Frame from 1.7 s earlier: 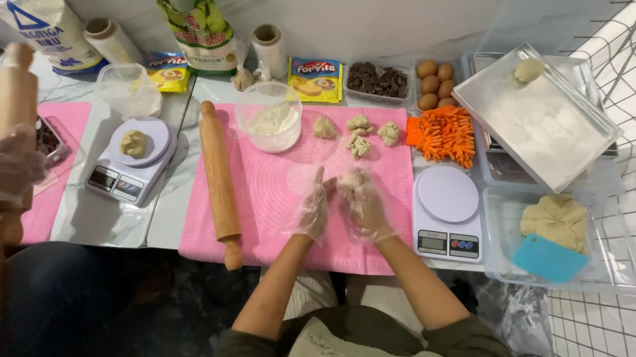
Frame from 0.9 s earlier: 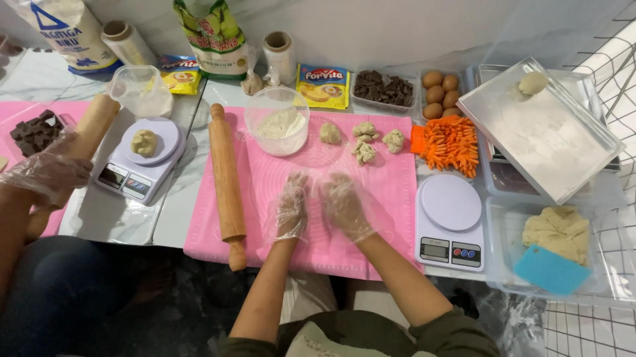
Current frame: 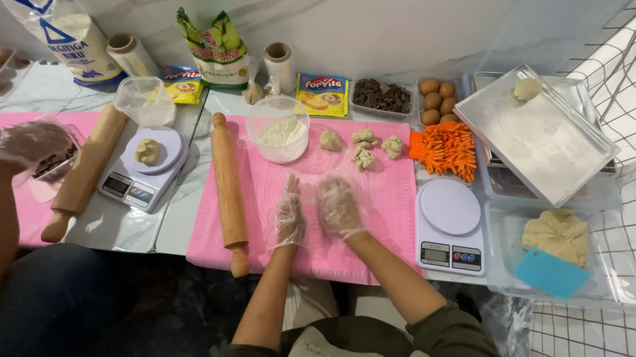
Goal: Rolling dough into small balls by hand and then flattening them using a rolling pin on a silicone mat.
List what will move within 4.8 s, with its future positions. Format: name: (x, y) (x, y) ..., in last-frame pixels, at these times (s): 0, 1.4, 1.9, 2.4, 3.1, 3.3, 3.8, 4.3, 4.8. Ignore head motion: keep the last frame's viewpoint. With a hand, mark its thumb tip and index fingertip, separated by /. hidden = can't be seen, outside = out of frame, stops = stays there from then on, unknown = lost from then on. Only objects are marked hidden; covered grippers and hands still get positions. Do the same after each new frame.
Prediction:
left hand: (283, 202)/(290, 177) (347, 213)/(345, 194) (336, 204)/(344, 186) (322, 201)/(329, 183) (346, 210)/(345, 191) (349, 217)/(347, 199) (295, 205)/(296, 185) (293, 210)/(290, 186) (300, 223)/(297, 204)
right hand: (324, 202)/(325, 184) (350, 191)/(348, 180) (341, 199)/(332, 185) (373, 190)/(363, 171) (342, 204)/(350, 192) (354, 190)/(346, 177) (340, 209)/(344, 193) (332, 219)/(334, 189) (334, 221)/(337, 193)

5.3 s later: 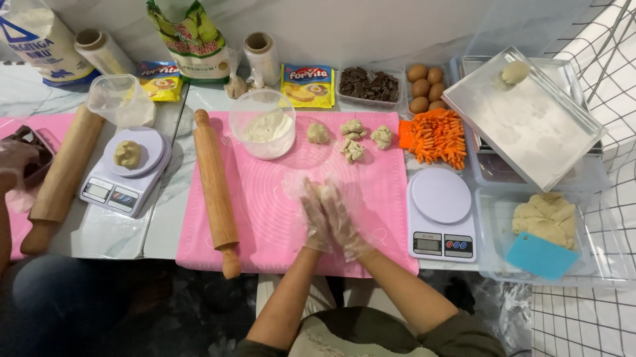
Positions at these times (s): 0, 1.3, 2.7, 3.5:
small pale dough ball: (324, 193) (324, 208) hidden hidden
left hand: (307, 198)/(308, 179) (291, 214)/(277, 204) (292, 210)/(283, 203) (284, 207)/(274, 202)
right hand: (343, 184)/(325, 179) (309, 221)/(312, 206) (309, 208)/(316, 180) (313, 213)/(312, 191)

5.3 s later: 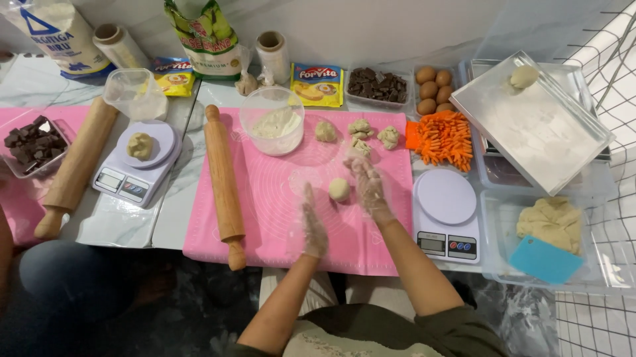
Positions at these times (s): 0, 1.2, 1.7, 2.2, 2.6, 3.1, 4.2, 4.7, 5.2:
small pale dough ball: (339, 188) (348, 204) (340, 199) hidden hidden hidden (331, 198) (334, 199) (333, 205)
left hand: (311, 204)/(307, 183) (274, 208)/(275, 184) (283, 210)/(279, 191) (291, 199)/(280, 184) (286, 197)/(277, 182) (288, 197)/(277, 181) (299, 209)/(307, 184) (308, 211)/(313, 191) (290, 204)/(278, 195)
right hand: (359, 169)/(353, 161) (340, 202)/(348, 183) (333, 208)/(343, 190) (316, 218)/(317, 199) (306, 202)/(311, 173) (307, 197)/(310, 171) (353, 190)/(351, 175) (354, 187)/(352, 174) (318, 218)/(323, 212)

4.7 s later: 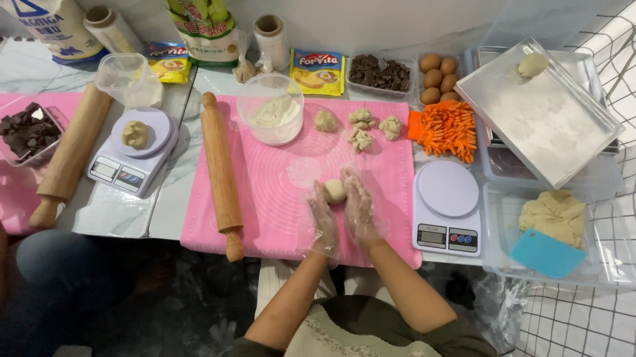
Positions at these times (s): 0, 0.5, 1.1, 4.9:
left hand: (309, 202)/(314, 182) (290, 195)/(278, 186) (287, 212)/(276, 202) (321, 190)/(333, 170)
right hand: (356, 178)/(354, 165) (319, 209)/(324, 204) (311, 190)/(317, 165) (353, 180)/(340, 167)

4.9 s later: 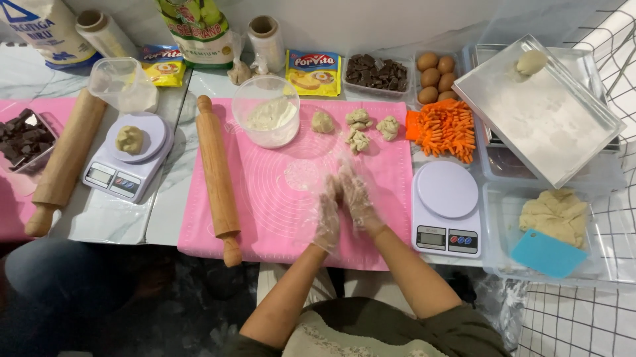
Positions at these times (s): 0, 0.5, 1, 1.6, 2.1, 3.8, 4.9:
small pale dough ball: (339, 186) (340, 188) (340, 195) (341, 195) (346, 189) (340, 191) (316, 190)
left hand: (316, 196)/(329, 174) (297, 192)/(295, 170) (316, 213)/(318, 191) (281, 203)/(285, 176) (291, 201)/(291, 178) (289, 213)/(286, 188) (279, 203)/(285, 180)
right hand: (350, 184)/(336, 171) (327, 203)/(336, 189) (354, 176)/(331, 174) (336, 204)/(340, 182) (357, 183)/(356, 181) (329, 201)/(341, 188) (311, 206)/(316, 180)

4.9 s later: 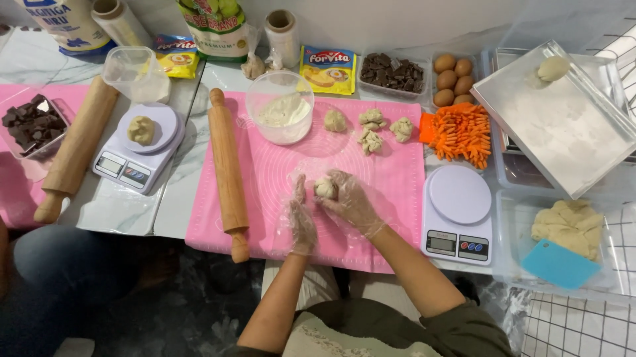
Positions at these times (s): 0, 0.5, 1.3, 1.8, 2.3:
small pale dough ball: (325, 188) (333, 190) (341, 198) stops
left hand: (288, 201)/(294, 177) (315, 207)/(317, 185) (350, 216)/(331, 191) (341, 216)/(332, 190) (321, 208)/(312, 185)
right hand: (319, 205)/(325, 179) (349, 207)/(350, 191) (355, 217)/(348, 194) (355, 214)/(344, 193) (346, 209)/(345, 196)

